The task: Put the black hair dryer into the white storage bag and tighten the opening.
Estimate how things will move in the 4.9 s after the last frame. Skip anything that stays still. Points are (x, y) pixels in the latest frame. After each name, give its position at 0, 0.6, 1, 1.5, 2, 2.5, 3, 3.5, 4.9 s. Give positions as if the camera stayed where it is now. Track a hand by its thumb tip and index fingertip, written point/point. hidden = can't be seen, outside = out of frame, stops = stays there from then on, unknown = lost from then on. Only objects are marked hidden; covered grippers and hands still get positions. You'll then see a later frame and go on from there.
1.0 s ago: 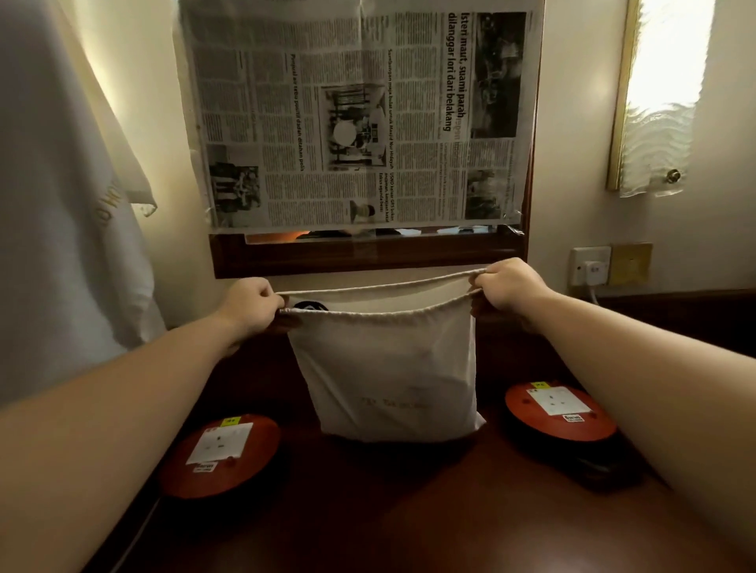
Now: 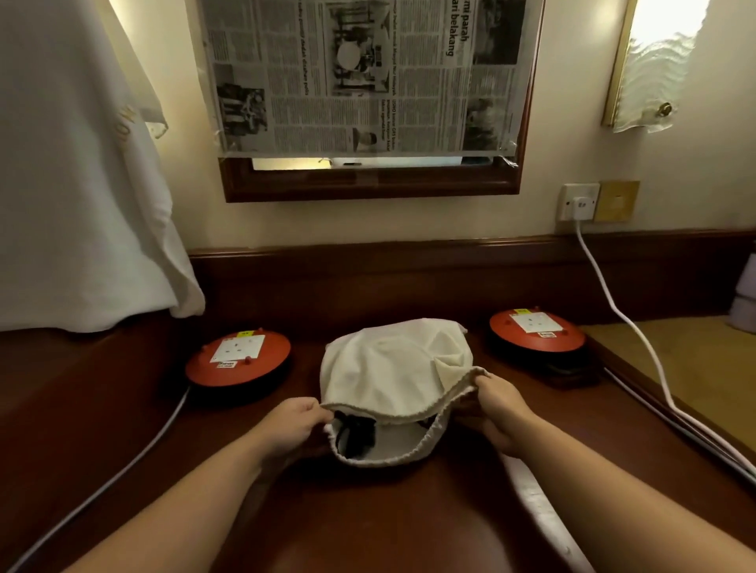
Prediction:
white drawstring storage bag: (395, 385) (404, 379) (406, 377) (398, 377) (399, 378) (399, 374) (396, 374) (397, 369) (393, 361)
left hand: (330, 423)/(319, 428) (326, 422)/(327, 430) (286, 436)/(292, 447) (247, 440)/(247, 455) (339, 436)/(336, 443) (280, 436)/(279, 458) (270, 428)/(279, 426) (317, 337)/(324, 333) (391, 388)/(354, 346)
right hand: (475, 386)/(454, 376) (498, 391)/(505, 412) (529, 414)/(532, 440) (562, 423)/(559, 436) (469, 423)/(473, 426) (512, 413)/(516, 426) (520, 409)/(515, 411) (468, 326)/(463, 325) (404, 374)/(439, 341)

